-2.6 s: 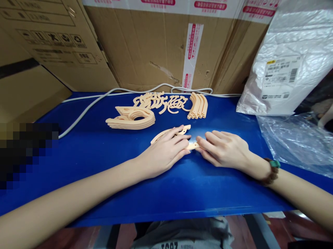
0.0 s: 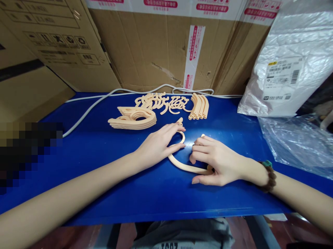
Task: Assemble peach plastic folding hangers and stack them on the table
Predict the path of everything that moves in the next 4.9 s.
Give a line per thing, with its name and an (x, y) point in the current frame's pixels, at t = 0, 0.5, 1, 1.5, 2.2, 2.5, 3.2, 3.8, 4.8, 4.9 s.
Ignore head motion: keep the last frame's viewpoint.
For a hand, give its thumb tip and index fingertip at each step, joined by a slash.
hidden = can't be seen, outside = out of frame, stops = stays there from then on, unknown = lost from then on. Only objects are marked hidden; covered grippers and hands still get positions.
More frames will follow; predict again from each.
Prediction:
peach plastic folding hanger: (183, 155) (184, 152) (182, 152) (183, 145) (191, 143) (187, 145) (187, 133) (135, 103) (133, 110) (134, 110)
left hand: (184, 144)/(186, 131) (183, 141)/(185, 132) (181, 136)/(184, 132) (168, 132)/(180, 127) (180, 150)/(189, 130) (188, 160)/(190, 125) (183, 146)/(189, 113) (135, 112)/(134, 82) (133, 120)/(137, 95) (134, 121)/(136, 96)
right hand: (193, 185)/(196, 168) (194, 173)/(203, 151) (196, 171)/(194, 164) (204, 142)/(197, 142) (195, 159)/(187, 137) (202, 159)/(186, 144) (205, 140)/(200, 123) (199, 148)/(192, 137) stops

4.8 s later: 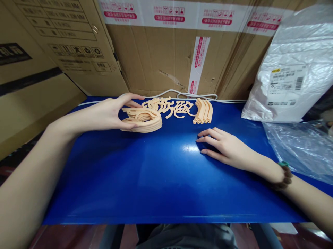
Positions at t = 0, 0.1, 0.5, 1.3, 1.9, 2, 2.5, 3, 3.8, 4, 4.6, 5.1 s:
left hand: (141, 124)/(145, 100) (142, 125)/(144, 101) (141, 125)/(145, 103) (141, 125)/(144, 103) (142, 128)/(143, 100) (142, 127)/(143, 100) (142, 127)/(143, 101) (142, 126)/(142, 101) (154, 121)/(151, 95) (180, 137)/(183, 118) (187, 160)/(192, 137) (186, 160)/(191, 137)
right hand: (203, 151)/(196, 143) (204, 151)/(197, 143) (203, 151)/(197, 144) (203, 151)/(197, 143) (203, 151)/(197, 143) (203, 152)/(197, 143) (203, 151)/(197, 144) (204, 151)/(197, 144) (203, 151)/(197, 144) (203, 152)/(197, 140) (203, 151)/(198, 140) (210, 109)/(216, 102)

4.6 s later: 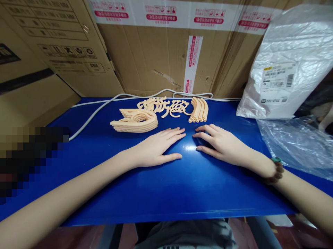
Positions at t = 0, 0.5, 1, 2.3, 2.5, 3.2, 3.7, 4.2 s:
curved peach hanger arm: hidden (203, 108) (203, 106) (197, 150) (197, 149) (189, 153) (175, 155) (167, 161)
curved peach hanger arm: hidden (206, 109) (206, 108) (196, 141) (196, 140) (201, 135) (197, 138) (197, 137)
right hand: (198, 149)/(194, 138) (206, 108)/(211, 100) (203, 105)/(208, 101) (192, 142)/(192, 136) (191, 139)/(192, 134) (196, 135)/(198, 130) (193, 138)/(196, 137) (198, 140)/(194, 135)

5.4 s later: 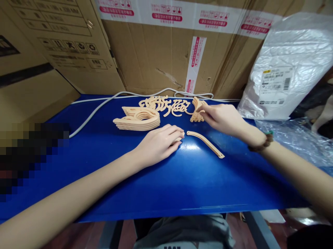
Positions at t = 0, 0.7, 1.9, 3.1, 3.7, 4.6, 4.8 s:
peach plastic hanger hook: (189, 112) (188, 110) (195, 119) (195, 122) stops
left hand: (180, 141)/(184, 139) (183, 142)/(179, 137) (178, 139)/(174, 139) (181, 140)/(174, 144) (182, 141)/(177, 143) stops
right hand: (202, 113)/(199, 111) (185, 99)/(186, 105) (191, 124)/(192, 128) (193, 128)/(191, 111) (193, 128)/(192, 114) (191, 131)/(190, 117) (191, 131)/(190, 116)

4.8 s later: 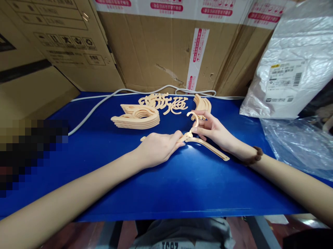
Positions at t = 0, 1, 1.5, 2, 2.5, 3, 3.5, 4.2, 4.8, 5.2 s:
curved peach hanger arm: (174, 140) (173, 141) (173, 140) (169, 141) (168, 147) (169, 145) (168, 148) (166, 151) stops
curved peach hanger arm: (209, 146) (209, 146) (209, 146) (209, 146) (207, 145) (203, 140) (202, 146) (204, 140) stops
peach plastic hanger hook: (195, 122) (195, 122) (195, 123) (193, 125) (184, 120) (186, 119) (186, 120) (188, 124) (186, 124) (185, 122)
left hand: (183, 143)/(177, 141) (184, 142)/(175, 142) (184, 142)/(175, 143) (182, 141)/(178, 142) (185, 138)/(180, 139) (187, 134)/(185, 134) (188, 133)/(188, 134) (188, 136)/(188, 138) (185, 137)/(185, 138) (185, 136)/(184, 138)
right hand: (191, 130)/(191, 114) (192, 129)/(192, 114) (192, 130)/(190, 115) (188, 134)/(190, 117) (195, 140)/(197, 132) (197, 138)/(194, 139) (194, 143)/(194, 143) (193, 144)/(192, 139) (192, 146)/(190, 139) (191, 147)/(187, 139)

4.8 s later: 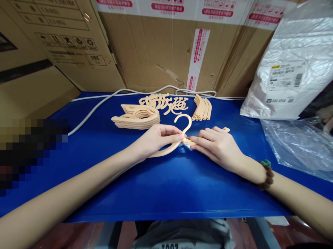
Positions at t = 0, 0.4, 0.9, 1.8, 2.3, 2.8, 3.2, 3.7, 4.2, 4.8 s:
curved peach hanger arm: (165, 152) (165, 151) (165, 151) (166, 152) (168, 152) (160, 144) (159, 143) (157, 142) (157, 142) (184, 154)
curved peach hanger arm: (204, 141) (204, 142) (205, 145) (206, 146) (205, 147) (203, 146) (204, 138) (197, 127) (195, 128) (198, 127)
peach plastic hanger hook: (187, 124) (185, 122) (184, 123) (185, 125) (186, 127) (194, 132) (193, 133) (190, 127) (189, 128) (195, 131)
left hand: (186, 137)/(186, 138) (185, 137)/(184, 139) (184, 137)/(185, 139) (184, 138)/(186, 142) (184, 139)/(185, 145) (185, 149)/(184, 143) (186, 150)/(178, 147) (185, 146)/(177, 142) (186, 149)/(178, 144) (186, 158)/(183, 152)
right hand: (193, 146)/(190, 140) (192, 147)/(187, 139) (192, 148)/(189, 142) (191, 149)/(189, 145) (191, 150)/(188, 146) (191, 150)/(193, 146) (196, 140)/(198, 132) (196, 144)/(192, 130) (193, 149)/(188, 136) (197, 137)/(203, 139)

